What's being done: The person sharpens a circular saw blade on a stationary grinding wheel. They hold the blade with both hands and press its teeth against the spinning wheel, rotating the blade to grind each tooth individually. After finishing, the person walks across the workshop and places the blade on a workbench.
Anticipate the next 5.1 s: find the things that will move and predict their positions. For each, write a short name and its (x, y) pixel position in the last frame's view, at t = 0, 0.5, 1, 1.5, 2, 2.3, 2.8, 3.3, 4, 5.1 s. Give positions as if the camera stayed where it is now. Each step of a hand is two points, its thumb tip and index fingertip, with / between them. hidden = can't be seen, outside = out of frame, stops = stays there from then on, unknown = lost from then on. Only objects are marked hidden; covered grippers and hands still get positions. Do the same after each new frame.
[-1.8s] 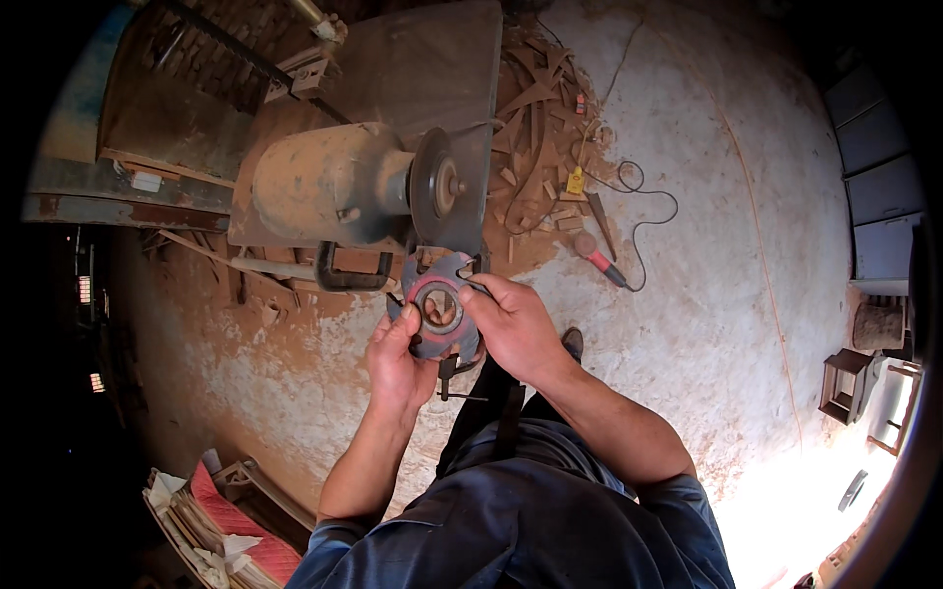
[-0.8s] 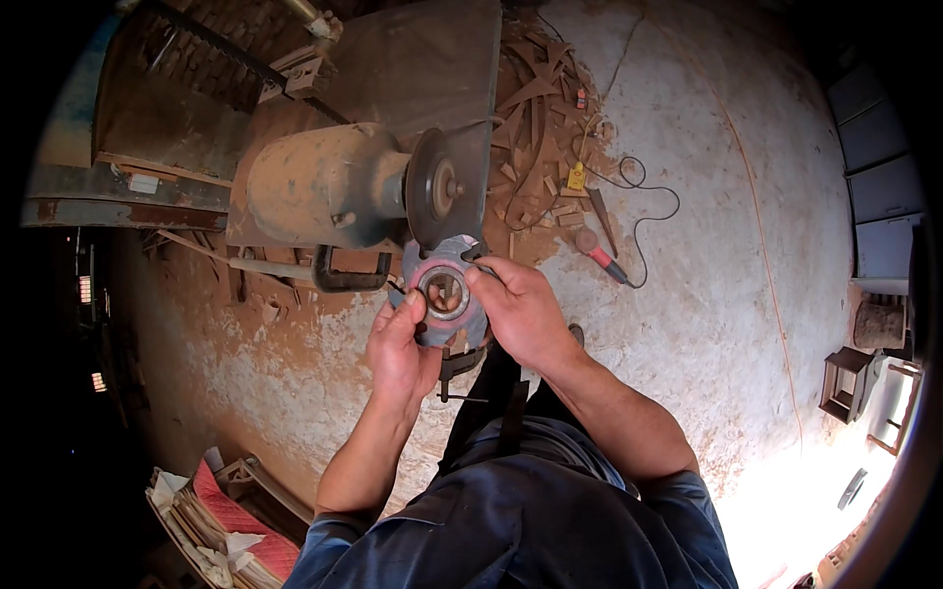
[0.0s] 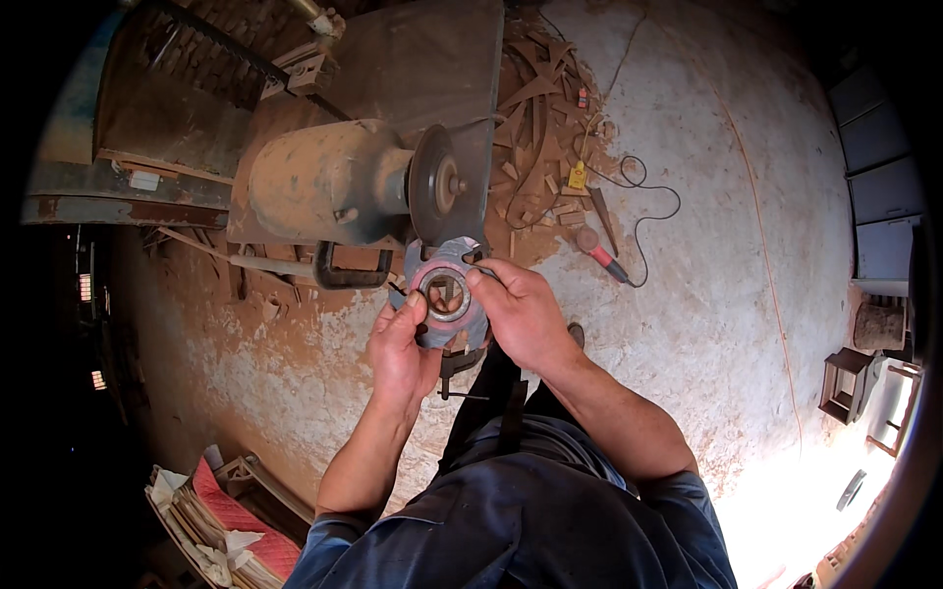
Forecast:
gray circular saw blade with red ring: (445, 294) (444, 305) (439, 307) (436, 302) (445, 290) (446, 288) (445, 292) (443, 309) (435, 349) (440, 351)
left hand: (414, 294)/(428, 286) (415, 305)/(430, 298) (407, 308)/(428, 299) (402, 303)/(422, 296) (412, 291)/(426, 281) (415, 289)/(430, 281) (412, 290)/(428, 286) (412, 307)/(429, 300) (402, 325)/(429, 314) (408, 340)/(425, 323)
right hand: (472, 273)/(463, 276) (471, 287)/(463, 296) (465, 290)/(457, 296) (461, 285)/(453, 289) (471, 268)/(462, 273) (474, 267)/(465, 274) (472, 271)/(463, 278) (471, 292)/(462, 296) (469, 341)/(450, 349) (465, 356)/(459, 355)

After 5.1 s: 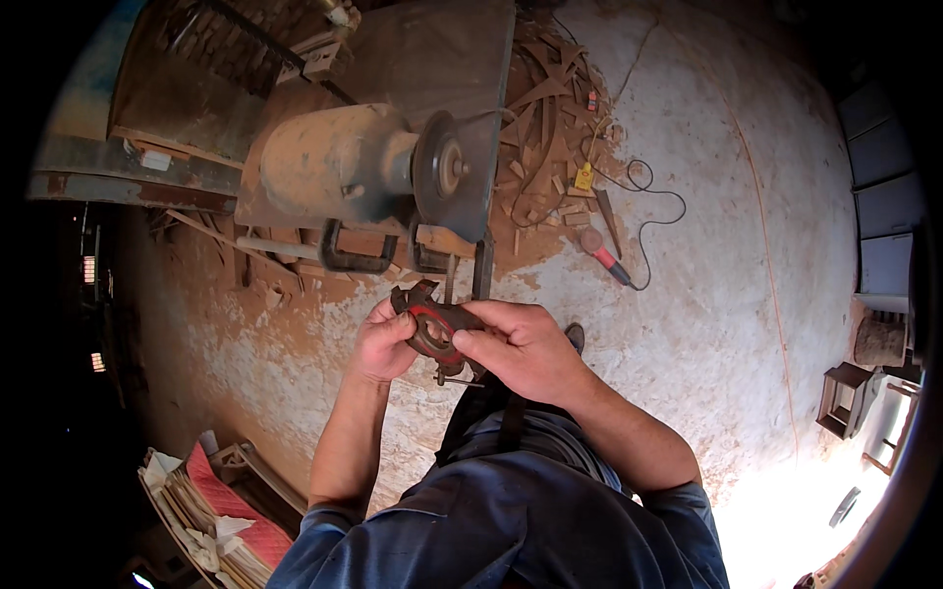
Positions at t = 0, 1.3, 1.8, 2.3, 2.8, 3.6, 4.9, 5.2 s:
gray circular saw blade with red ring: (438, 330) (453, 321) (443, 299) (437, 288) (444, 280) (450, 269) (447, 274) (445, 279)
left hand: (407, 319)/(425, 304) (431, 318)/(436, 301) (409, 293)/(432, 290) (405, 281)/(426, 276) (408, 275)/(427, 269) (415, 266)/(438, 257) (415, 272)/(434, 262) (414, 276)/(436, 265)
right hand: (462, 334)/(456, 334) (471, 317)/(469, 313) (463, 282)/(460, 286) (461, 269)/(452, 273) (468, 258)/(458, 260) (480, 245)/(470, 250) (475, 251)/(466, 254) (474, 253)/(466, 253)

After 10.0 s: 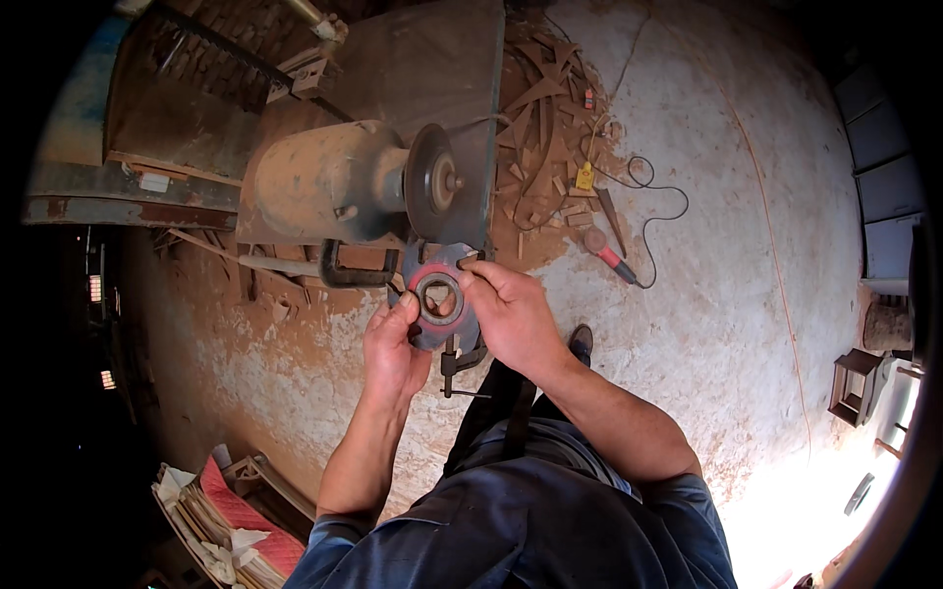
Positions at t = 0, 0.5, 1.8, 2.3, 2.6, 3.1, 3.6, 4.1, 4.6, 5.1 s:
gray circular saw blade with red ring: (438, 299) (438, 326) (441, 295) stops
left hand: (408, 291)/(428, 283) (403, 314)/(432, 312) (405, 288)/(427, 282) stops
right hand: (467, 275)/(462, 272) (451, 352)/(454, 325) (465, 276)/(458, 271) (467, 267)/(460, 265) stops

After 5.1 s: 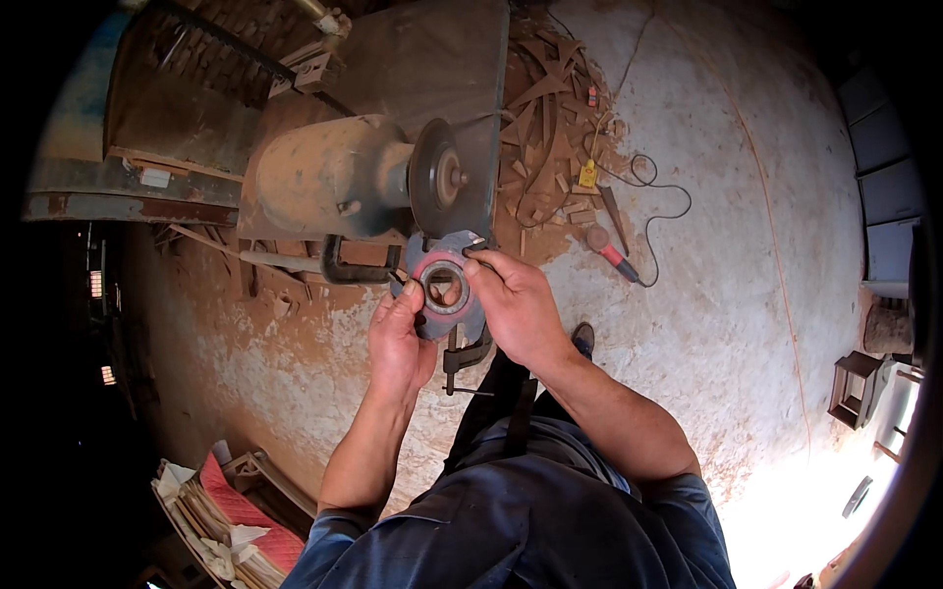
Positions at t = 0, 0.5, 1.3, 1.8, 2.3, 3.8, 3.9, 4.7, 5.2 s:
gray circular saw blade with red ring: (443, 287) (438, 324) (435, 335) (430, 326) (441, 302) (451, 321) (441, 335) (458, 328) (441, 319)
left hand: (410, 282)/(431, 272) (401, 317)/(428, 308) (415, 315)/(439, 323) (404, 307)/(429, 313) (401, 290)/(425, 282) (410, 306)/(436, 298) (406, 317)/(433, 311) (420, 332)/(446, 316) (409, 315)/(427, 306)
right hand: (469, 264)/(462, 264) (458, 336)/(457, 308) (437, 382)/(438, 335) (437, 362)/(437, 329) (465, 284)/(458, 282) (475, 316)/(469, 313) (473, 347)/(469, 343) (485, 326)/(478, 310) (461, 323)/(459, 307)

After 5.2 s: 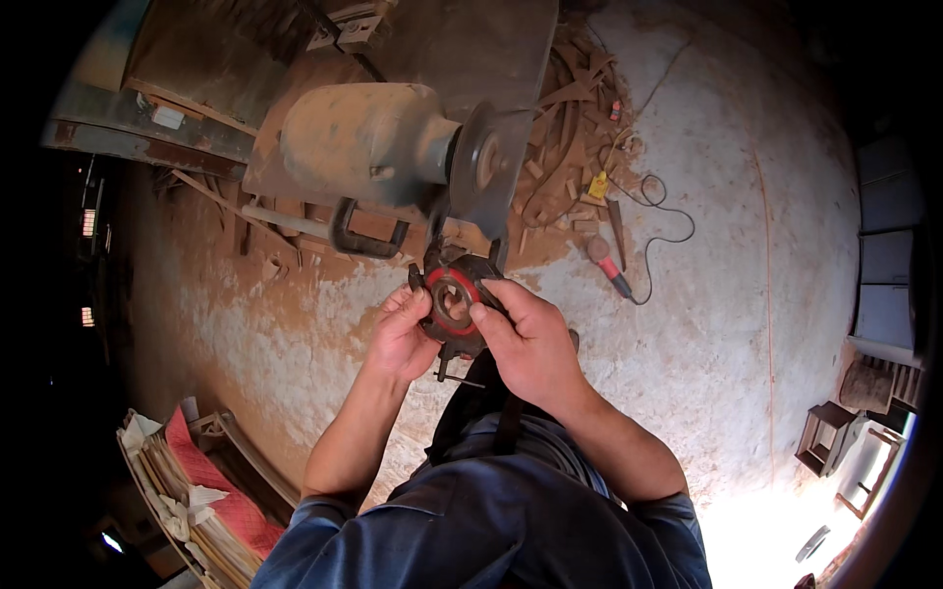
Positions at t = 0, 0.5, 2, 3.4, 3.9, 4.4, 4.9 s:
gray circular saw blade with red ring: (454, 302) (454, 280) (467, 268) (467, 266) (466, 270) (462, 284) (456, 282)
left hand: (420, 293)/(439, 287) (419, 273)/(437, 262) (434, 265)/(451, 250) (434, 264)/(450, 247) (433, 266)/(450, 249) (431, 279)/(448, 263) (422, 281)/(439, 267)
right hand: (476, 309)/(475, 293) (483, 268)/(476, 262) (498, 247)/(485, 249) (496, 244)/(485, 249) (497, 250)/(487, 250) (490, 263)/(482, 261) (487, 266)/(481, 268)

